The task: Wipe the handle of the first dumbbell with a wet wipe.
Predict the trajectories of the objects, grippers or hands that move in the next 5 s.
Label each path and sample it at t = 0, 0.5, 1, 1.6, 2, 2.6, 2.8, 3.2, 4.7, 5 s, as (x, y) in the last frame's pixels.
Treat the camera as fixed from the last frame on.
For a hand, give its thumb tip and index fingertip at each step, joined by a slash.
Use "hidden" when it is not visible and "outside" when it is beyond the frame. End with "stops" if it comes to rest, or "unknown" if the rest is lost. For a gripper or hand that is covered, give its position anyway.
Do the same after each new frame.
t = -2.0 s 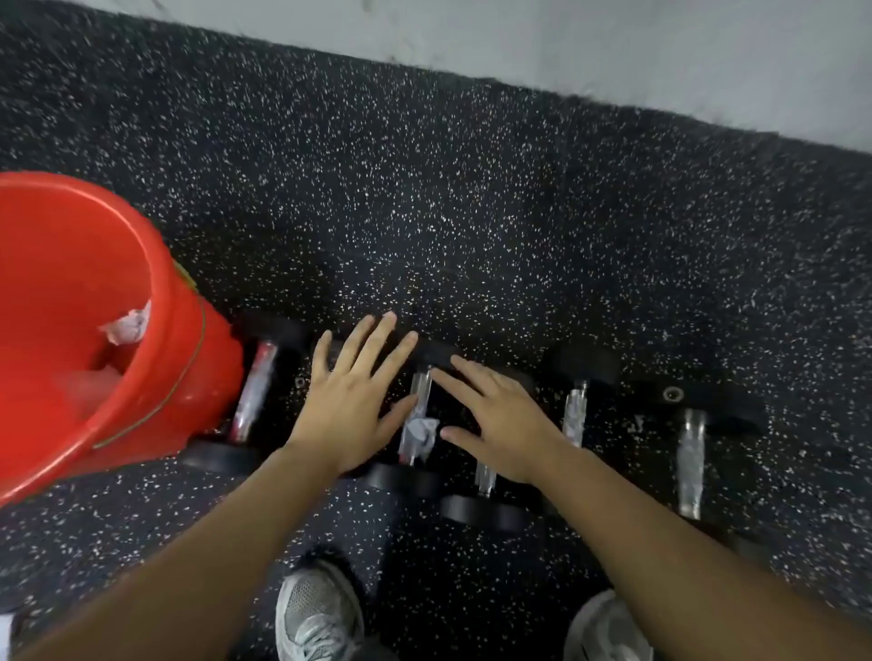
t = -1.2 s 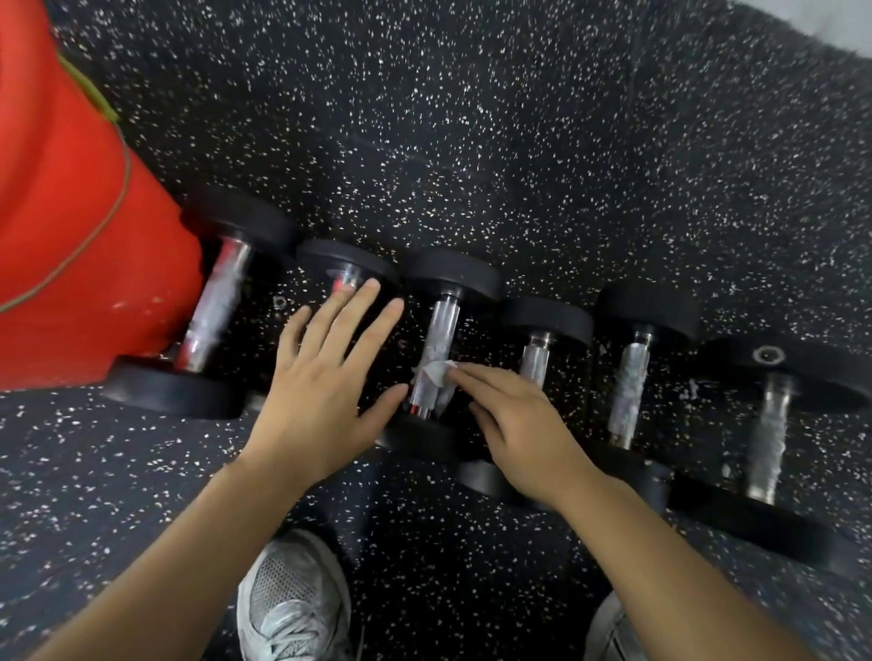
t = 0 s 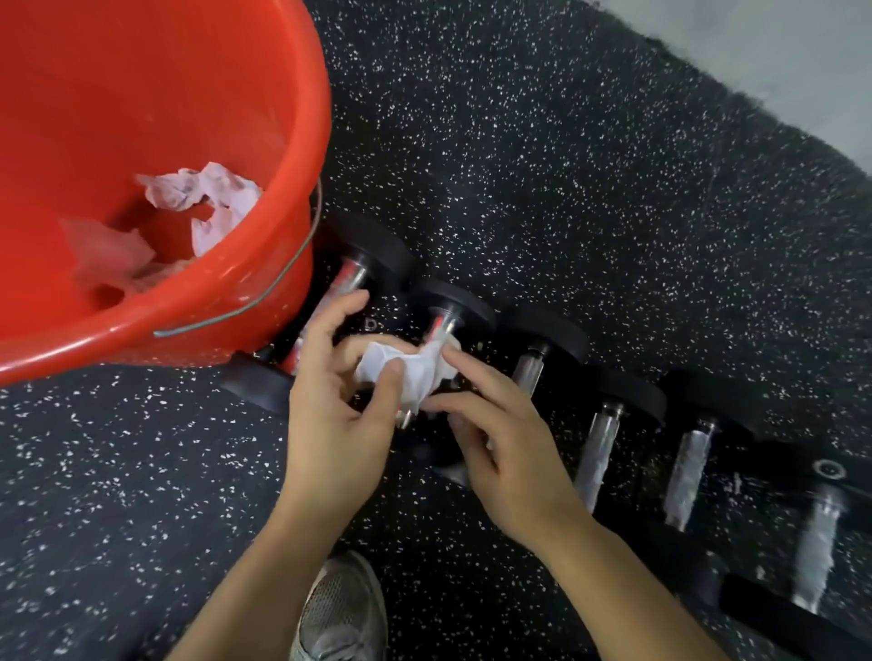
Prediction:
white wet wipe: (406, 367) (364, 370) (358, 370) (351, 353) (338, 352) (331, 301) (313, 339) (335, 297) (334, 292) (299, 348)
left hand: (396, 364)/(368, 299) (363, 385)/(335, 309) (369, 388)/(336, 323) (350, 372)/(315, 328) (344, 385)/(305, 330) (264, 386)/(226, 350) (274, 388)/(223, 349) (278, 386)/(236, 346) (292, 390)/(247, 340) (294, 391)/(253, 340)
right hand: (455, 416)/(424, 401) (388, 399)/(376, 372) (382, 386)/(365, 386) (367, 355)/(372, 331) (353, 367)/(354, 329) (336, 301)/(327, 274) (330, 339)/(315, 312) (353, 293)/(338, 269) (346, 284)/(333, 262) (306, 341)/(289, 328)

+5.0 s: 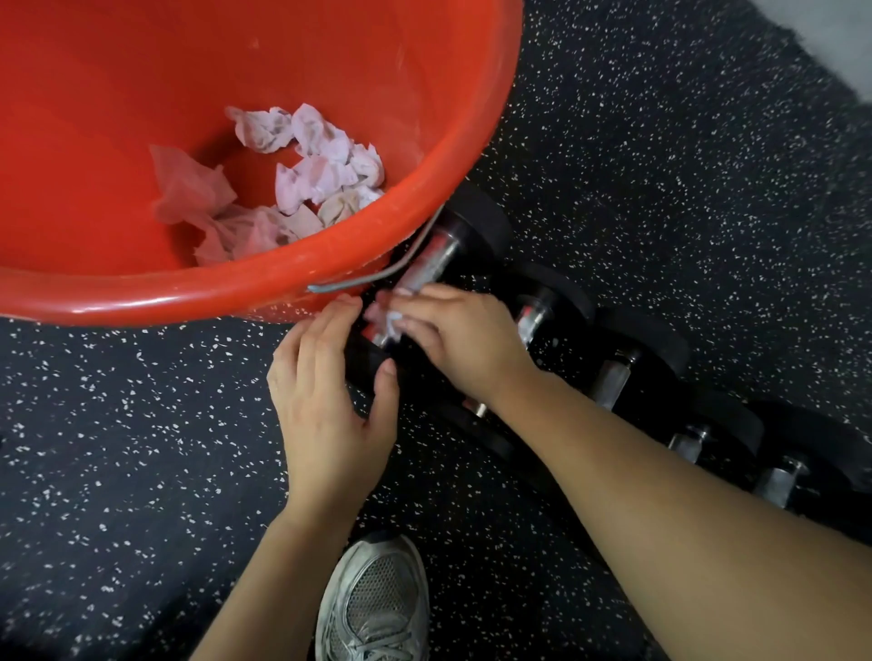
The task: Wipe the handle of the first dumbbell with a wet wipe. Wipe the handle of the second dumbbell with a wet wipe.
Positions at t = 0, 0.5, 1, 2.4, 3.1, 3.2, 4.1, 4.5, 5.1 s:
white wet wipe: (390, 319) (399, 288) (432, 265) (511, 341) (506, 347) (479, 391) (493, 355) (524, 342) (485, 397)
left hand: (381, 365)/(349, 304) (394, 374)/(366, 306) (395, 373)/(362, 303) (494, 421)/(432, 331) (493, 418)/(431, 331) (490, 420)/(430, 331) (494, 425)/(431, 330) (493, 425)/(433, 331) (492, 421)/(443, 333)
right hand: (395, 313)/(376, 296) (413, 287)/(392, 264) (439, 266)/(422, 238) (528, 343)/(511, 313) (520, 348)/(501, 322) (494, 396)/(466, 375) (504, 365)/(484, 336) (538, 351)/(520, 313) (502, 406)/(469, 382)

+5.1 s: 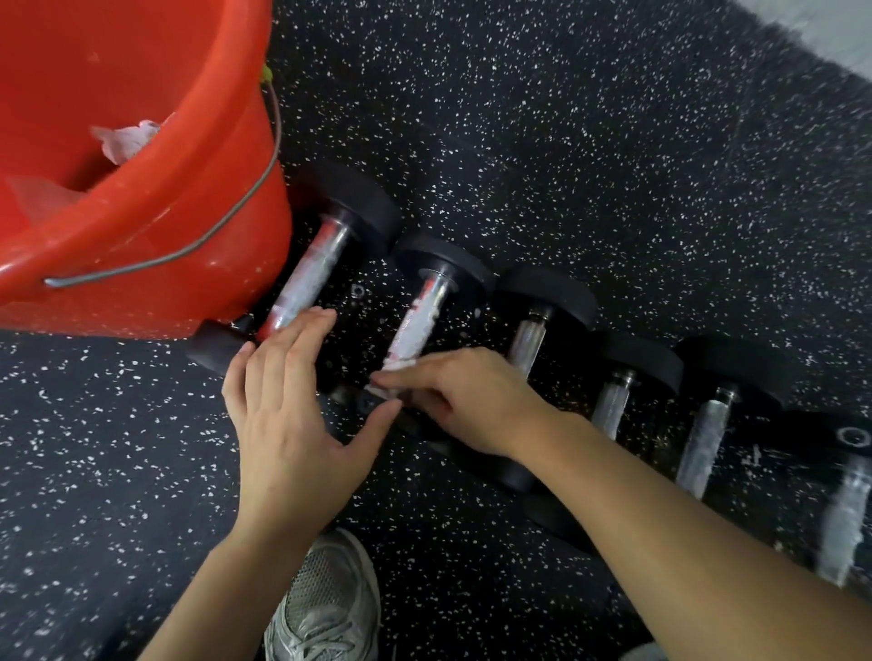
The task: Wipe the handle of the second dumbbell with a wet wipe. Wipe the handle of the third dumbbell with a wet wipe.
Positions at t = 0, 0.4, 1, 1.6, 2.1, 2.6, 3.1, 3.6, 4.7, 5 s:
white wet wipe: (391, 376) (527, 339) (512, 380) (509, 394) (502, 401) (517, 367) (526, 345) (526, 343) (642, 395) (619, 411)
left hand: (388, 398)/(318, 318) (483, 444)/(423, 350) (505, 455)/(460, 359) (504, 457)/(459, 356) (502, 458)/(456, 357) (502, 456)/(458, 359) (501, 457)/(457, 360) (501, 457)/(458, 358) (599, 501)/(554, 395) (591, 519)/(560, 407)
right hand: (409, 382)/(373, 364) (539, 343)/(528, 310) (527, 393)/(503, 361) (525, 410)/(501, 388) (513, 415)/(492, 393) (524, 380)/(512, 349) (533, 363)/(524, 328) (537, 352)/(523, 323) (655, 408)/(640, 376) (631, 428)/(619, 394)

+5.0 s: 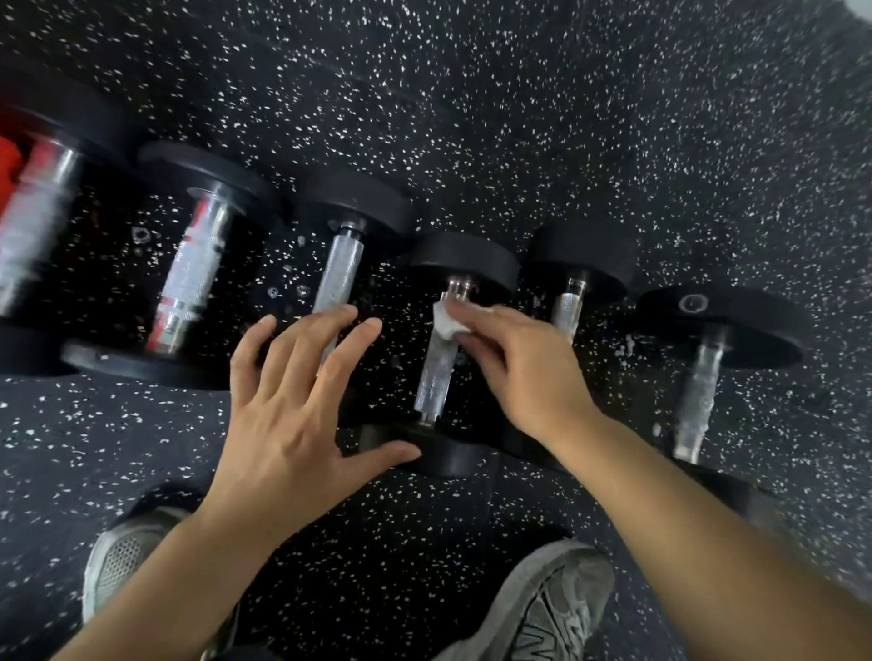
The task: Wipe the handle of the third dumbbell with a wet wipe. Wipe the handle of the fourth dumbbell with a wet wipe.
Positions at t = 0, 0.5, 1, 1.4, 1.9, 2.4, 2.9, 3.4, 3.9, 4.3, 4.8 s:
white wet wipe: (450, 319) (454, 307) (447, 317) (419, 403) (418, 408) (424, 406) (437, 409) hidden hidden (678, 328) (572, 318)
left hand: (414, 438)/(361, 323) (423, 436)/(368, 326) (432, 438)/(366, 321) (432, 439)/(366, 319) (435, 440)/(368, 322) (435, 441)/(369, 322) (438, 447)/(388, 302) unknown
right hand: (464, 334)/(448, 300) (465, 314)/(451, 282) (458, 323)/(436, 291) (425, 393)/(394, 370) (425, 401)/(394, 379) (432, 413)/(400, 391) (448, 420)/(420, 397) unknown

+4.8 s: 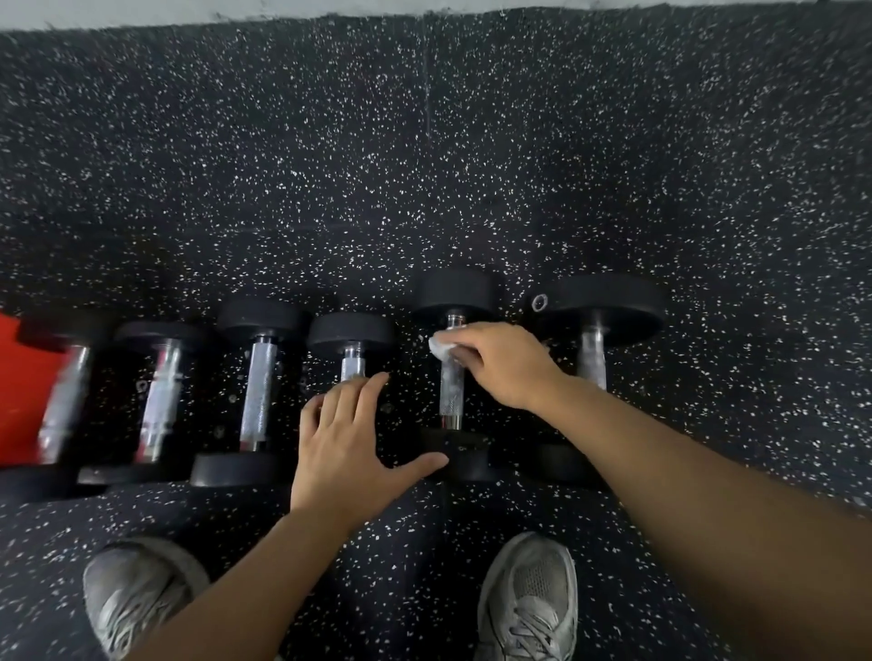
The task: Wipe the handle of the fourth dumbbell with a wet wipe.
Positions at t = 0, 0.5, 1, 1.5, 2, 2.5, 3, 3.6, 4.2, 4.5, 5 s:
white wet wipe: (443, 348) (451, 342) (450, 340) (447, 389) (439, 413) (457, 333) (450, 330) (453, 377) (467, 401) (457, 374) (452, 346)
right hand: (453, 348)/(434, 333) (464, 346)/(441, 327) (461, 342)/(438, 325) (451, 383)/(429, 376) (451, 411)/(424, 403) (470, 334)/(452, 318) (464, 340)/(439, 321) (461, 395)/(438, 379) (476, 417)/(455, 410) (456, 371)/(442, 371) (443, 368)/(430, 351)

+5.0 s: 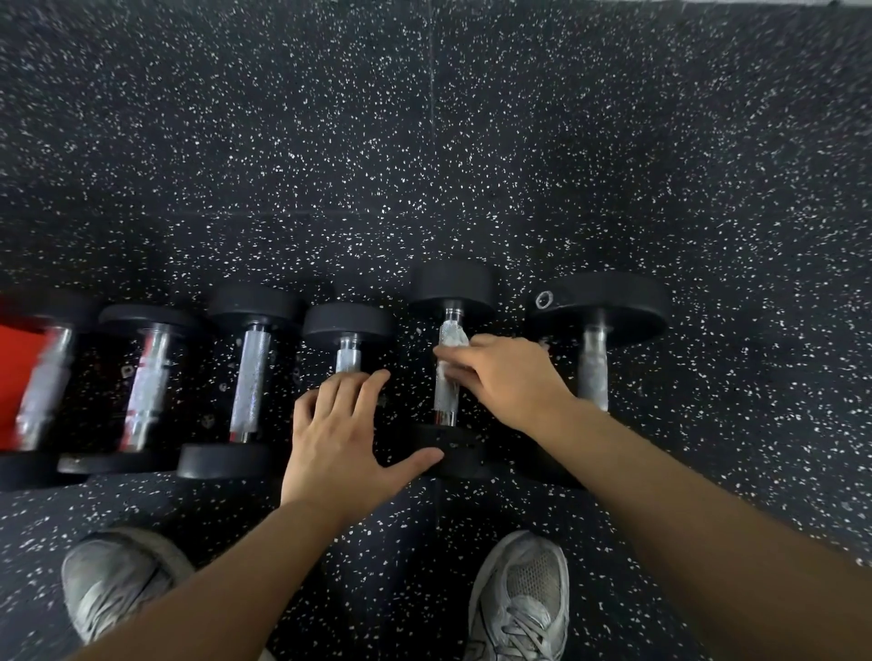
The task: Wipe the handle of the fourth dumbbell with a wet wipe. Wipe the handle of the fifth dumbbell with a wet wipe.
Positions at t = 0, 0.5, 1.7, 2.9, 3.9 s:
white wet wipe: (452, 341) (443, 398) (640, 422) (706, 357) (659, 343)
large black dumbbell with white ring mark: (593, 376) (593, 376) (633, 387) (711, 398) (651, 393)
left hand: (437, 442)/(381, 375) (437, 443)/(382, 377) (689, 481)/(601, 358) (778, 481)/(671, 365) (698, 462)/(616, 348)
right hand: (443, 362)/(430, 345) (442, 403)/(426, 393) (644, 426)/(620, 421) (702, 367)/(685, 353) (663, 357)/(643, 343)

